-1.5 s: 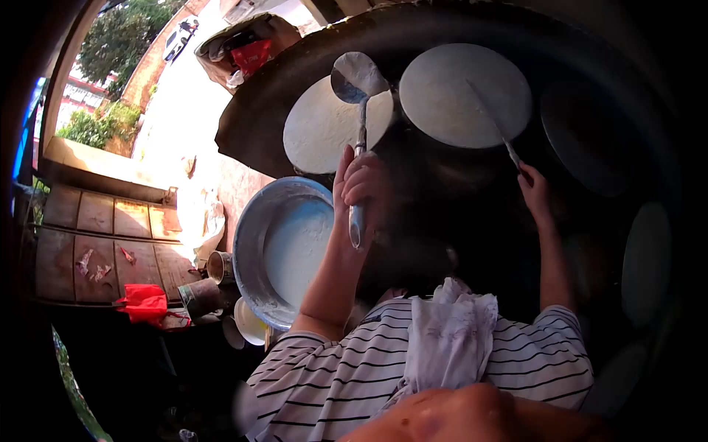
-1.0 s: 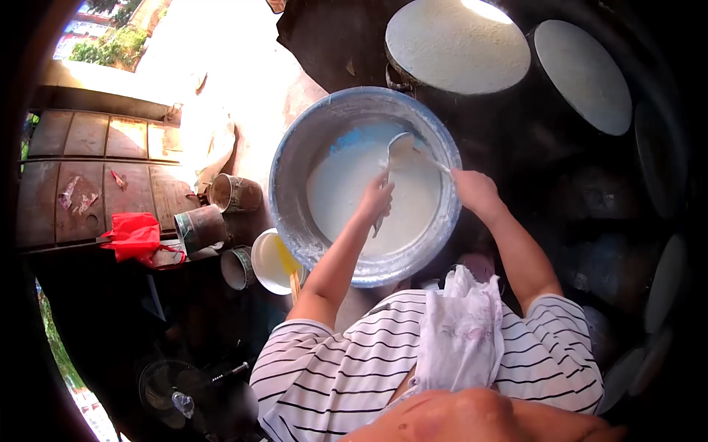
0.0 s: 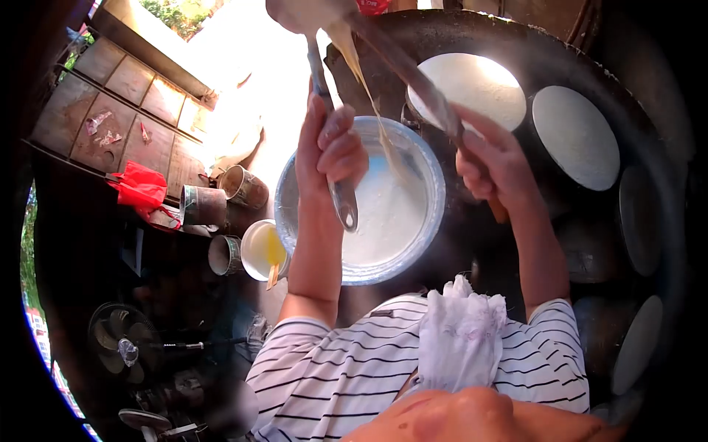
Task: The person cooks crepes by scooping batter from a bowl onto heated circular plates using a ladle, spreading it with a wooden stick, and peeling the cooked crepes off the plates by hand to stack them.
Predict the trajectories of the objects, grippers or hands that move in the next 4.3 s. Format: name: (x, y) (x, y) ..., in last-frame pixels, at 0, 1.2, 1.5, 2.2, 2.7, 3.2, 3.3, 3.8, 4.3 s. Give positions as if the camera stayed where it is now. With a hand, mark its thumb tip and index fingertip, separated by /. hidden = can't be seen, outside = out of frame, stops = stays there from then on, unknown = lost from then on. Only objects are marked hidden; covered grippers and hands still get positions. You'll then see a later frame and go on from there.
metal ladle: (321, 88) (679, 244) (668, 254) (658, 211) (653, 192) (647, 187) (654, 188) (663, 190) (662, 186)
wooden spreading stick: (420, 88) (636, 276) (646, 289) (662, 255) (666, 256) (662, 230) (662, 223) (668, 231) (666, 219)
left hand: (311, 100)/(317, 133) (683, 240)/(678, 241) (666, 249)/(663, 251) (656, 218)/(658, 213) (649, 197)/(654, 189) (644, 193)/(645, 183) (652, 193)/(652, 186) (660, 204)/(659, 190) (661, 208)/(656, 186)
right hand: (468, 134)/(448, 111) (603, 322)/(617, 318) (632, 298)/(635, 297) (641, 272)/(647, 268) (648, 274)/(654, 268) (651, 255)/(654, 247) (653, 249)/(654, 242) (661, 260)/(662, 252) (661, 247)/(663, 237)

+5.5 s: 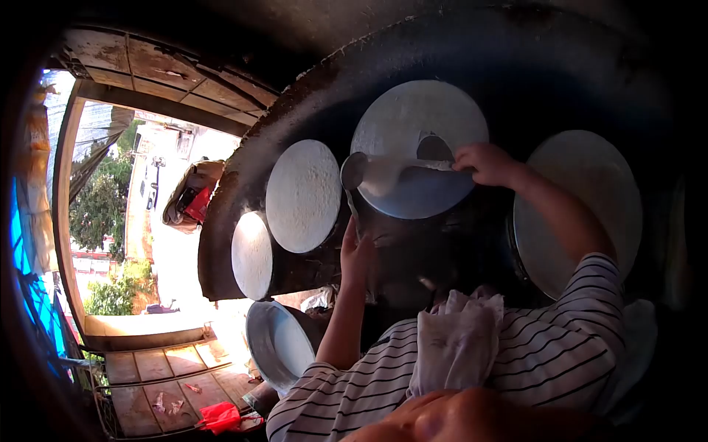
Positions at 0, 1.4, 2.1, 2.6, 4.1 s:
metal ladle: (353, 204) (247, 236) (341, 173) (388, 170) (289, 334)
wooden spreading stick: (420, 164) (406, 230) (465, 193) (480, 174) (328, 286)
left hand: (367, 231)/(352, 211) (274, 271)/(256, 244) (364, 236)/(348, 198) (380, 184)/(388, 169) (289, 327)/(290, 329)
right hand: (477, 164)/(461, 160) (408, 274)/(418, 261) (484, 235)/(485, 221) (493, 222)/(495, 208) (358, 327)/(362, 314)

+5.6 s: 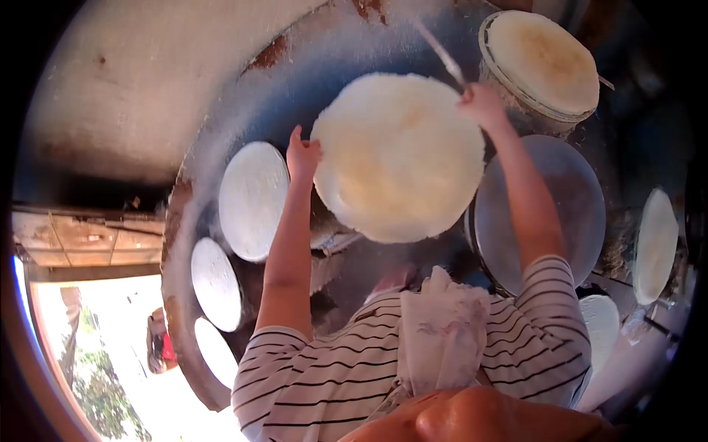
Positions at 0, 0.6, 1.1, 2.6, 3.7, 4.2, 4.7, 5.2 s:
wooden spreading stick: (442, 55) (408, 61) (391, 53) (658, 319) (628, 346) hidden hidden (651, 310)
large round crepe: (397, 157) (391, 151) (392, 148) (580, 300) (580, 358) (593, 392) hidden (660, 257)
left hand: (317, 142)/(302, 126) (326, 118)/(318, 98) (374, 85)/(378, 72) (645, 254)/(645, 236) (606, 315)/(616, 309) (620, 335)/(621, 331) unknown
right hand: (466, 106)/(475, 103) (448, 109)/(454, 104) (439, 103)/(444, 97) (611, 343)/(613, 354) (595, 380)/(595, 388) (592, 429)/(588, 435) unknown

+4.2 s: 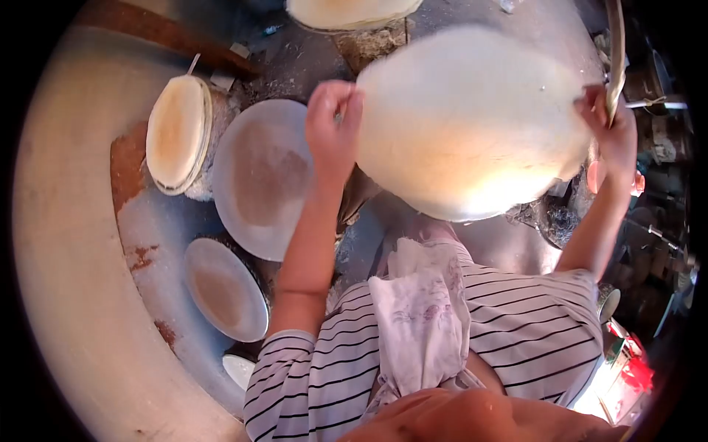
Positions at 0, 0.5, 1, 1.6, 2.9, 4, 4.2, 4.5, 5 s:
metal ladle: hidden hidden hidden (445, 434) (460, 433) outside outside (255, 431) (205, 310)
wooden spreading stick: (615, 61) outside outside (309, 359) (455, 426) outside outside (300, 343) (241, 275)
large round crepe: (470, 124) outside outside hidden hidden outside stops
left hand: (359, 92)/(355, 90) outside (274, 74)/(271, 63) (414, 410)/(414, 418) (457, 420)/(458, 420) outside outside (250, 406)/(260, 410) (206, 295)/(215, 304)
right hand: (572, 98)/(585, 104) outside outside (363, 339)/(363, 341) (449, 425)/(448, 423) (423, 441)/(415, 440) (376, 433)/(359, 429) (347, 341)/(329, 334) (282, 294)/(270, 286)

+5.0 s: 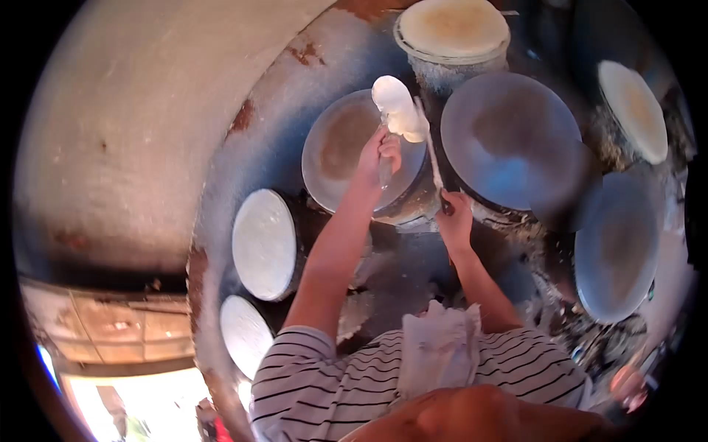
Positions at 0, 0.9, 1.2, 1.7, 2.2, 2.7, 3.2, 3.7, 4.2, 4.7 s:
metal ladle: (386, 130) (305, 154) (295, 181) (298, 190) (307, 134) (301, 124) (283, 137) (278, 185) (303, 196) (313, 184)
wooden spreading stick: (431, 155) (393, 126) (388, 122) (363, 132) (379, 139) (356, 134) (343, 132) (342, 147) (351, 134) (390, 147)
left hand: (381, 128)/(379, 142) (321, 160)/(314, 150) (310, 185)/(307, 176) (312, 219)/(310, 206) (313, 200)/(325, 211) (311, 194)/(317, 187) (300, 190)/(294, 175) (301, 230)/(288, 222) (325, 231)/(309, 227) (328, 225)/(318, 211)
right hand: (439, 207)/(441, 190) (412, 170)/(406, 157) (409, 161)/(400, 149) (399, 133)/(387, 128) (425, 172)/(415, 162) (401, 156)/(389, 149) (388, 150)/(376, 145) (387, 135)/(376, 136) (388, 121)/(380, 122) (445, 132)/(435, 128)

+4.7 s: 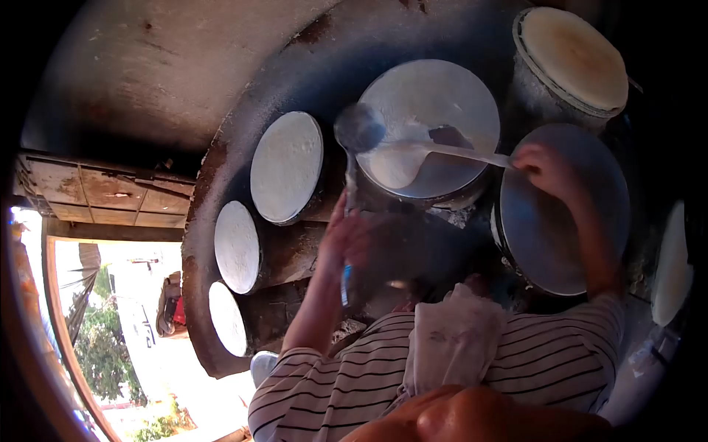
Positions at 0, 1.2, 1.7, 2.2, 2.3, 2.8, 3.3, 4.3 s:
metal ladle: (352, 188) (323, 191) (377, 169) (392, 194) (375, 186) (562, 280) (611, 254) (536, 164)
wooden spreading stick: (454, 150) (461, 178) (481, 182) (410, 198) (428, 192) (573, 313) (593, 300) (615, 241)
left hand: (353, 209)/(348, 186) (325, 212)/(329, 188) (382, 162)/(376, 171) (394, 190)/(384, 197) (379, 177)/(365, 185) (596, 265)/(562, 272) (612, 252)/(605, 255) (535, 185)/(537, 153)
right hand: (515, 170)/(507, 160) (462, 216)/(465, 203) (478, 217)/(482, 207) (419, 233)/(424, 219) (436, 226)/(444, 209) (518, 332)/(538, 328) (542, 316)/(562, 314) (587, 285)/(592, 272)

